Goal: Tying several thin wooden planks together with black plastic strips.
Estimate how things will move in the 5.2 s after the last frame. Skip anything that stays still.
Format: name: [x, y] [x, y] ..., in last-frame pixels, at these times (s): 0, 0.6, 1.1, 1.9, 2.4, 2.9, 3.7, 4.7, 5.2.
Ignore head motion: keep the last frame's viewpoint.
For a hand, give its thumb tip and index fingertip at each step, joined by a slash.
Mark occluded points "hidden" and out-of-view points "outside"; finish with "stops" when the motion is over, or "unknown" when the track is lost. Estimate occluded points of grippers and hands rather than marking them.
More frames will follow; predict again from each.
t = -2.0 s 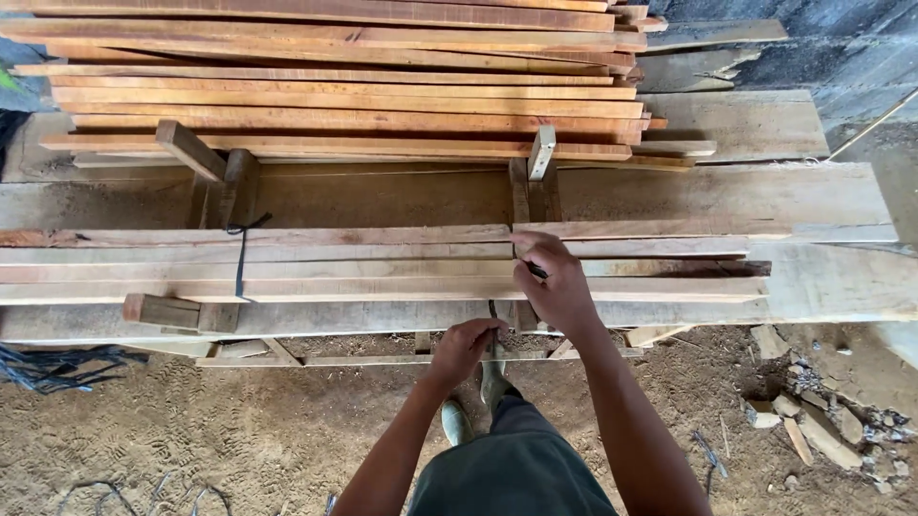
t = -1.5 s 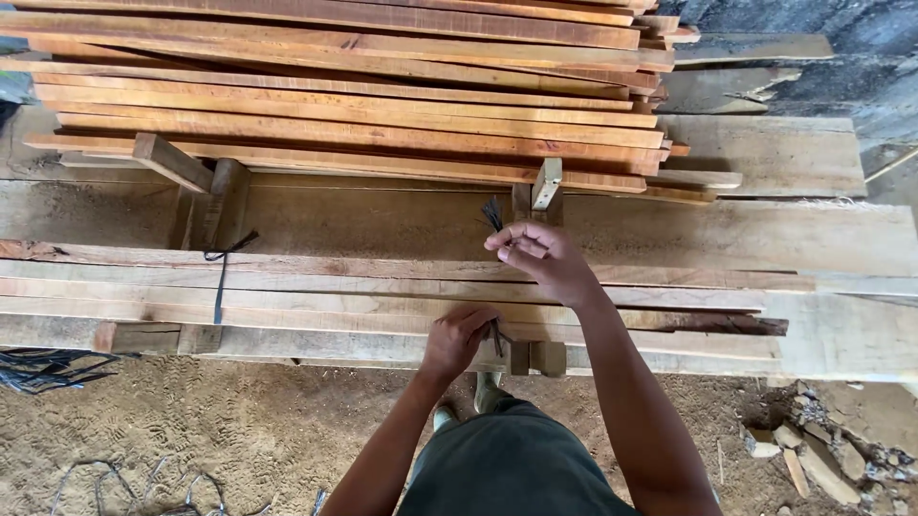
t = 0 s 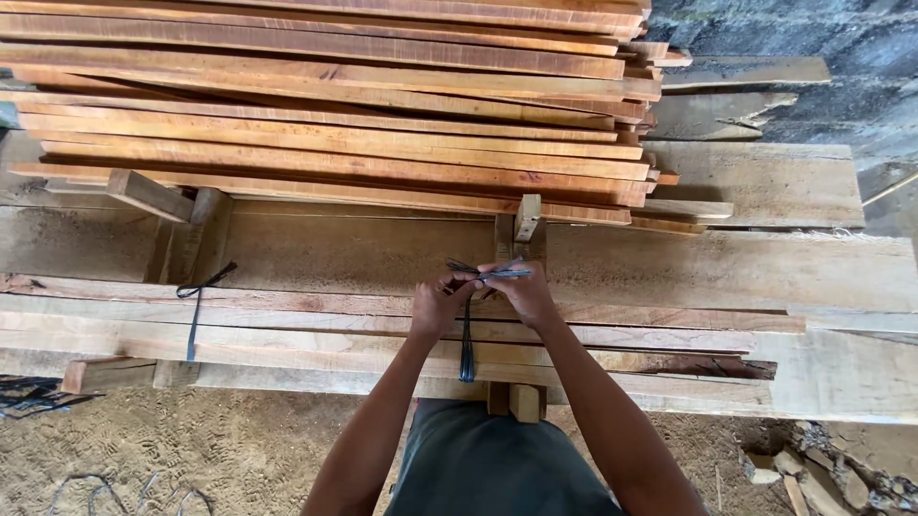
left hand: [478, 281]/[473, 278] [484, 282]/[482, 280] [477, 282]/[471, 297] [473, 277]/[459, 304] [484, 268]/[485, 290] [481, 260]/[476, 290] [477, 276]/[474, 293] [458, 286]/[468, 291] [453, 285]/[462, 295]

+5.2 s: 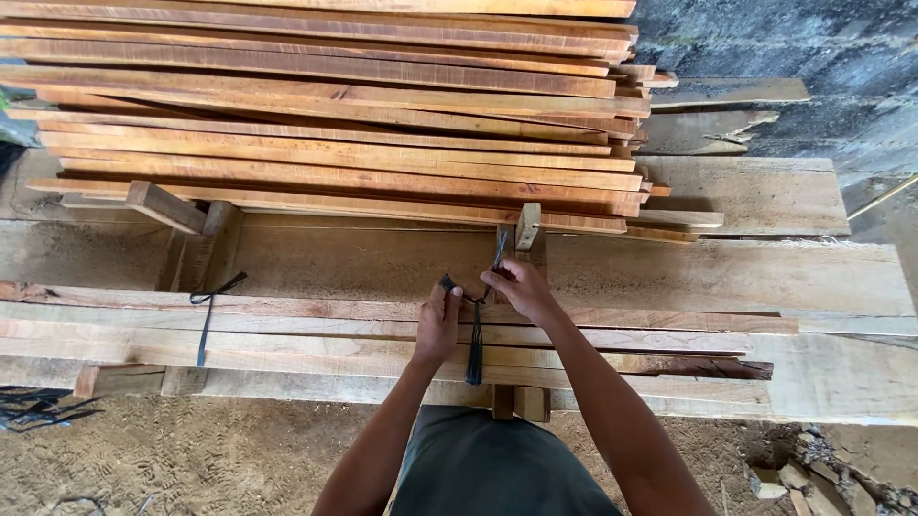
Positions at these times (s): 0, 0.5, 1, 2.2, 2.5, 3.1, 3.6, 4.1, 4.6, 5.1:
black plastic strip: [478, 312] [475, 313] [476, 312] [480, 316] [479, 318] [479, 323] [478, 321] [478, 334] [478, 331] [479, 322]
left hand: [455, 287]/[463, 298] [478, 295]/[472, 304] [475, 293]/[471, 308] [470, 294]/[474, 303] [473, 285]/[487, 293] [463, 275]/[481, 292] [459, 274]/[477, 291] [472, 278]/[483, 303] [463, 309]/[479, 314] [464, 321]/[481, 332]
right hand: [487, 272]/[490, 283] [481, 293]/[482, 294] [479, 290]/[491, 293] [481, 275]/[492, 286] [481, 277]/[493, 288] [485, 251]/[474, 262] [492, 252]/[467, 260] [484, 256]/[486, 267] [487, 243]/[491, 260] [456, 262]/[464, 279]

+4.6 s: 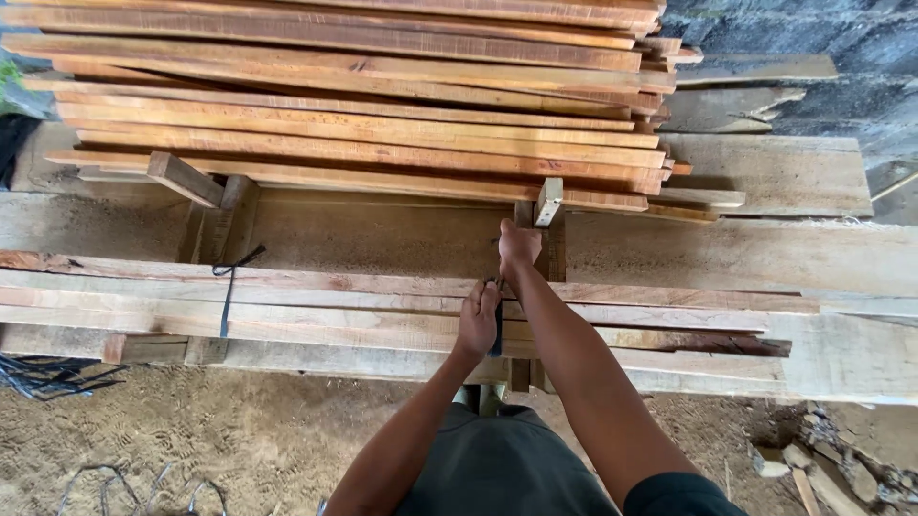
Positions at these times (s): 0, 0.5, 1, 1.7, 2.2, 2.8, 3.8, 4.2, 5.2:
black plastic strip: [499, 308] [502, 299] [497, 319] [499, 315] [497, 311] [497, 323] [497, 325] stops
left hand: [487, 285]/[502, 291] [489, 296]/[505, 309] [492, 286]/[501, 308] [481, 294]/[502, 307] [478, 295]/[495, 304] [485, 297]/[495, 317] [492, 296]/[495, 312] [482, 290]/[490, 317] [479, 278]/[488, 305]
right hand: [508, 222]/[513, 238] [478, 240]/[486, 257] [478, 240]/[485, 257] [477, 233]/[488, 254] [474, 251]/[480, 263] [486, 234]/[492, 253] [481, 245]/[488, 260] [490, 235]/[494, 256] [475, 241]/[483, 260]

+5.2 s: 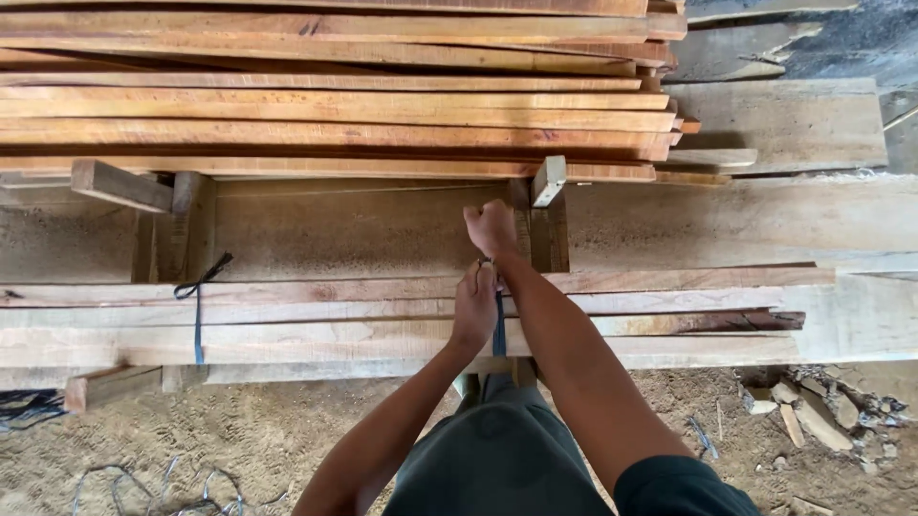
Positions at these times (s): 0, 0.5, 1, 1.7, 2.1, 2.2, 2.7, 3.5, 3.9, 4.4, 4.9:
left hand: [486, 259]/[498, 287] [485, 275]/[501, 296] [486, 276]/[504, 287] [501, 244]/[493, 264] [479, 228]/[484, 238] [480, 225]/[488, 237] [481, 257]/[478, 239] [506, 254]/[499, 273] [506, 271]/[496, 289] [510, 259]/[498, 284] [506, 257]/[499, 280]
right hand: [472, 211]/[483, 231] [472, 208]/[487, 230] [466, 226]/[475, 240] [540, 213]/[533, 233] [520, 285]/[514, 282] [517, 298]/[502, 271] [514, 297]/[503, 272] [513, 303]/[502, 275] [517, 306]/[506, 279] [512, 306]/[499, 275] [528, 307]/[503, 288]

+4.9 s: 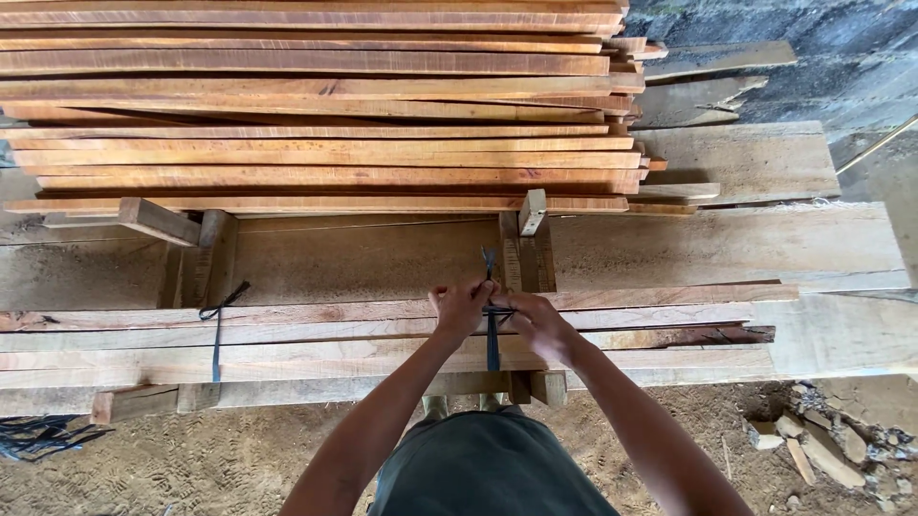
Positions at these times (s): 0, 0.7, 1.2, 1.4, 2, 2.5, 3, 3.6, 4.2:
left hand: [493, 275]/[488, 299] [496, 295]/[485, 288] [487, 292]/[483, 296] [483, 296]/[480, 297] [488, 291]/[481, 284] [492, 294]/[472, 280] [488, 299]/[470, 278] [491, 290]/[469, 282] [487, 303]/[479, 300]
right hand: [514, 319]/[490, 302] [490, 270]/[465, 237] [485, 267]/[474, 240] [484, 282]/[478, 260] [495, 299]/[491, 287] [497, 301]/[489, 286] [492, 304]/[494, 290] [494, 298]/[493, 293] [490, 298]/[486, 299]

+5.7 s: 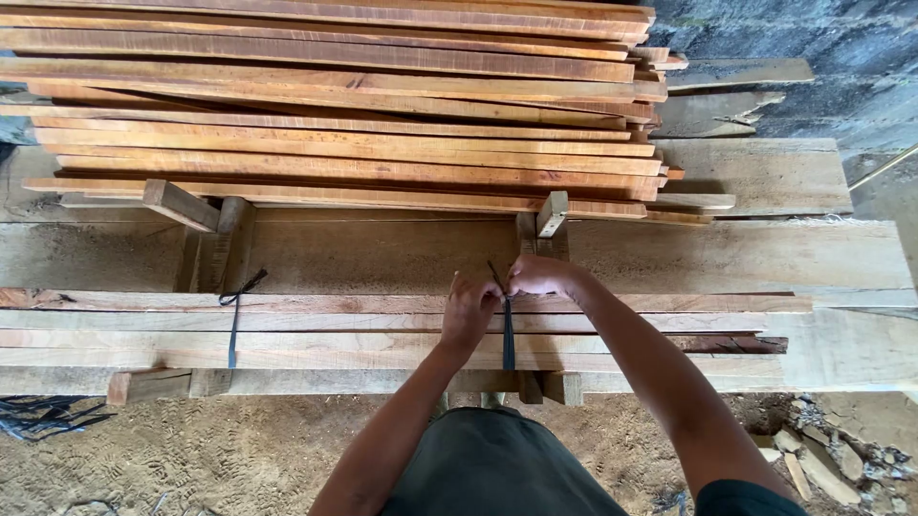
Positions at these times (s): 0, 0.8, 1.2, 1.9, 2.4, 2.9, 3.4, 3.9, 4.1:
black plastic strip: [506, 312] [511, 325] [507, 331] [510, 318] [511, 321] [505, 322] [511, 339] stops
left hand: [502, 300]/[497, 299] [503, 297]/[496, 298] [500, 307]/[491, 291] [508, 302]/[495, 309] [503, 312]/[502, 316] [500, 309]/[495, 315] [478, 283]/[461, 300] [473, 295]/[462, 301] [415, 300]/[410, 301]
right hand: [509, 292]/[512, 289] [512, 295]/[514, 280] [505, 289]/[509, 282] [509, 276]/[512, 279] [483, 262]/[498, 269] [483, 264]/[500, 270] [497, 260]/[512, 286] [502, 272]/[515, 281] [482, 276]/[500, 286]

